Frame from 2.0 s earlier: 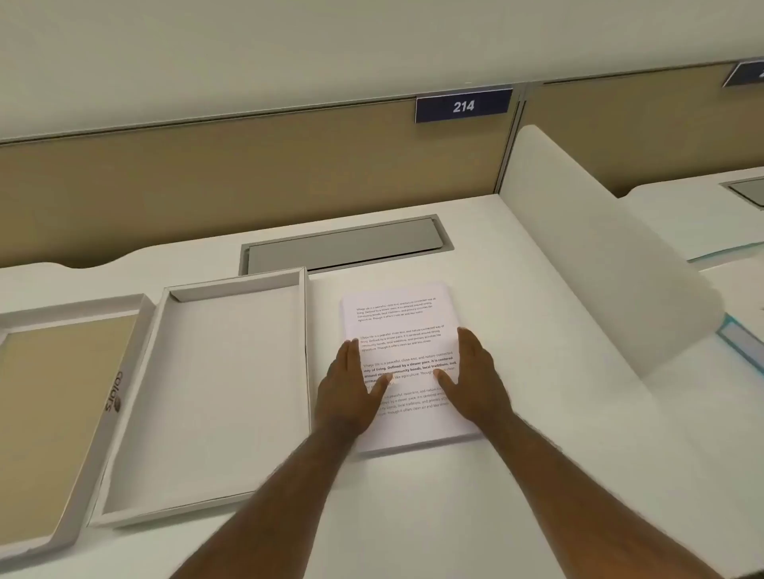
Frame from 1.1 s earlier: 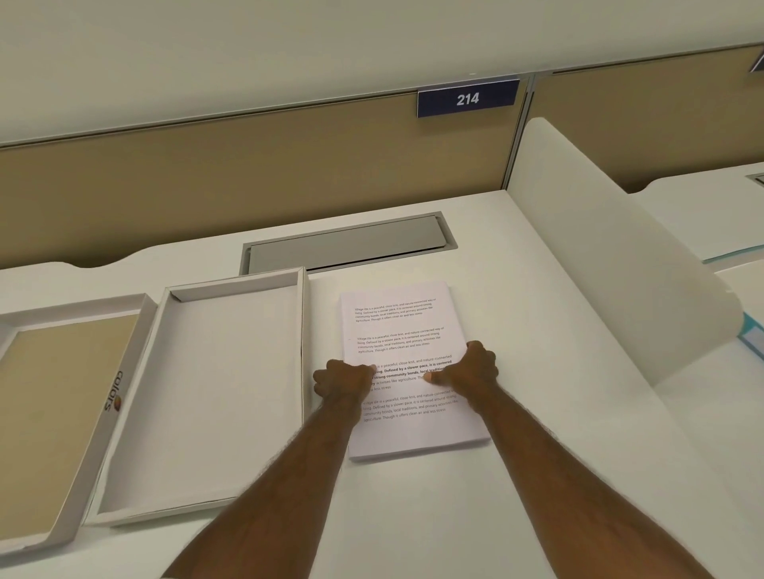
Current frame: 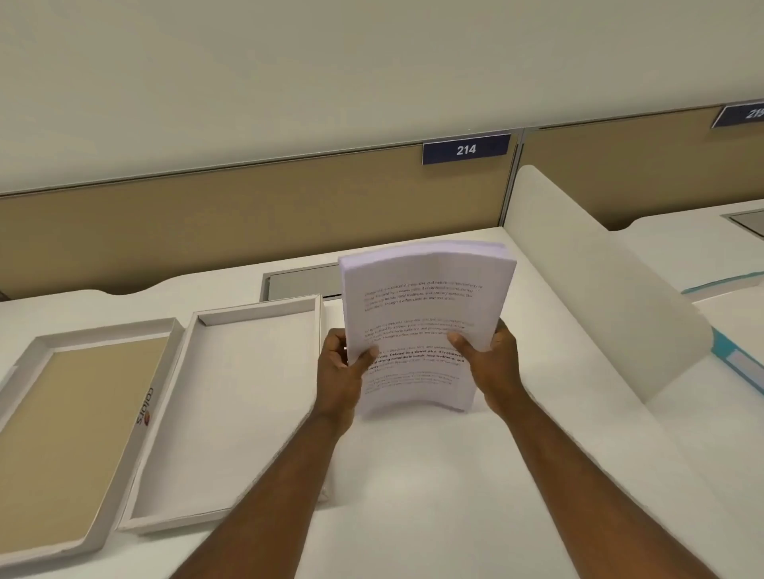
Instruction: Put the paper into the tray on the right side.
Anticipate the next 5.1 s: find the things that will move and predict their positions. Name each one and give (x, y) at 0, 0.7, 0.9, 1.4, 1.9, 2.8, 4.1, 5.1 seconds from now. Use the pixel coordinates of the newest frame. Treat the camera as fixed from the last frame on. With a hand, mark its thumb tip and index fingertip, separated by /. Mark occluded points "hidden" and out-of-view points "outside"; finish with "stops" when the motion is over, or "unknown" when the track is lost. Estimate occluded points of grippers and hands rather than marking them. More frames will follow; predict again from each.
stack of printed paper: (421, 332) (410, 343) (413, 341) (401, 339) (282, 360) (250, 394) (248, 399) (241, 398)
left hand: (380, 351)/(365, 342) (364, 329)/(353, 317) (360, 349)/(355, 338) (344, 336)/(337, 336) (218, 350)/(217, 360) (203, 383)/(197, 389) (213, 408)/(203, 380) (241, 360)/(226, 327)
right hand: (449, 339)/(462, 320) (447, 331)/(470, 310) (457, 354)/(469, 337) (453, 335)/(454, 326) (325, 341)/(333, 347) (281, 372)/(297, 372) (261, 387)/(298, 362) (234, 488)/(263, 388)

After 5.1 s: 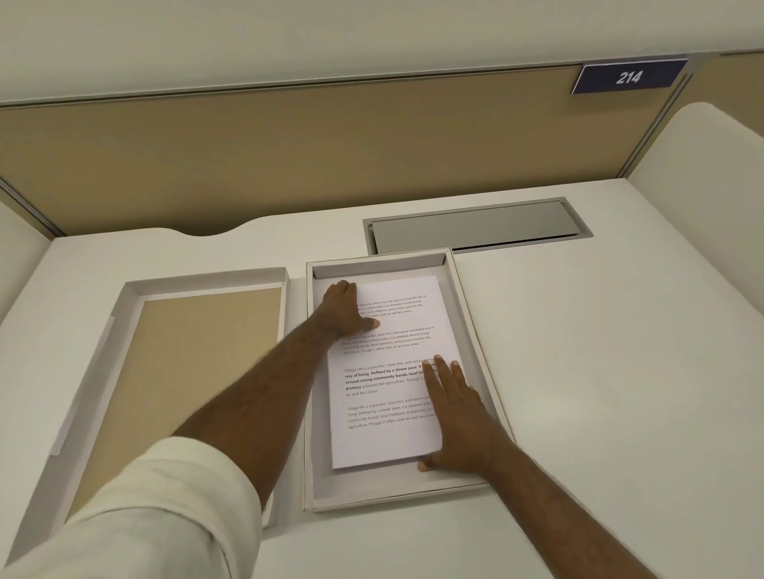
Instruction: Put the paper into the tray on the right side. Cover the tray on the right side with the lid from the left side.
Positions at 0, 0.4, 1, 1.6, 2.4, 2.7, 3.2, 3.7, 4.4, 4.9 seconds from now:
green and white box lid with brown inside: (179, 388) (179, 388) (179, 388) (179, 388) (193, 400) (192, 396) (196, 267) (262, 231) (318, 118) (339, 180)
left hand: (378, 321)/(349, 281) (381, 337)/(331, 305) (380, 348)/(330, 313) (308, 387)/(279, 346) (71, 485)/(44, 448) (42, 476)/(59, 440) (42, 348)/(36, 318) (187, 341)/(180, 297) (402, 334)/(367, 262) (212, 225)/(231, 217)
right hand: (413, 465)/(432, 357) (404, 371)/(445, 333) (406, 367)/(436, 321) (344, 380)/(357, 323) (267, 430)/(265, 365) (274, 421)/(270, 395) (328, 324)/(318, 267) (370, 247)/(370, 216) (303, 219)/(364, 178) (496, 232)/(489, 177)

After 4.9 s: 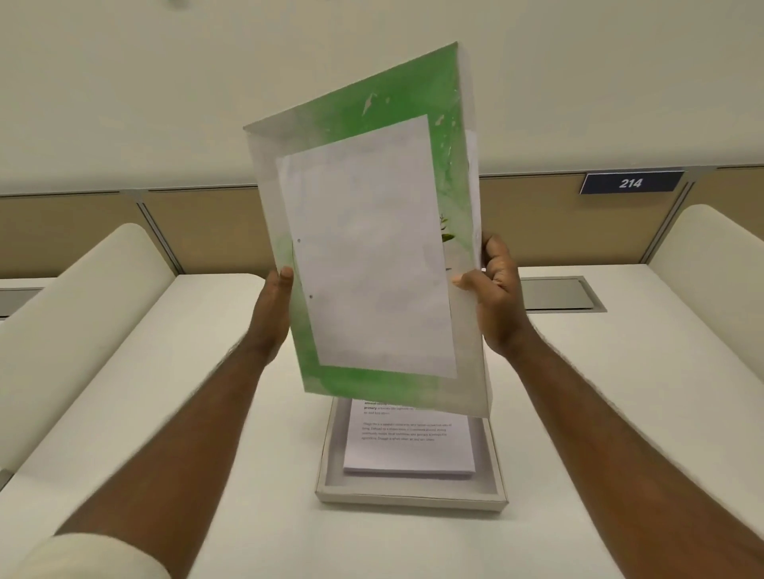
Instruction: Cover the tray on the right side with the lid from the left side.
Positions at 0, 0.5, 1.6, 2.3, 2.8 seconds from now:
green and white box lid with brown inside: (372, 245) (405, 344) (410, 377) (410, 395) (409, 397)
left hand: (292, 264)/(302, 262) (331, 333)/(329, 324) (340, 357)/(338, 350) (342, 388)/(338, 365) (354, 391)/(342, 366)
right hand: (456, 279)/(454, 247) (475, 328)/(476, 318) (473, 357)/(483, 344) (470, 384)/(476, 366) (460, 393)/(473, 371)

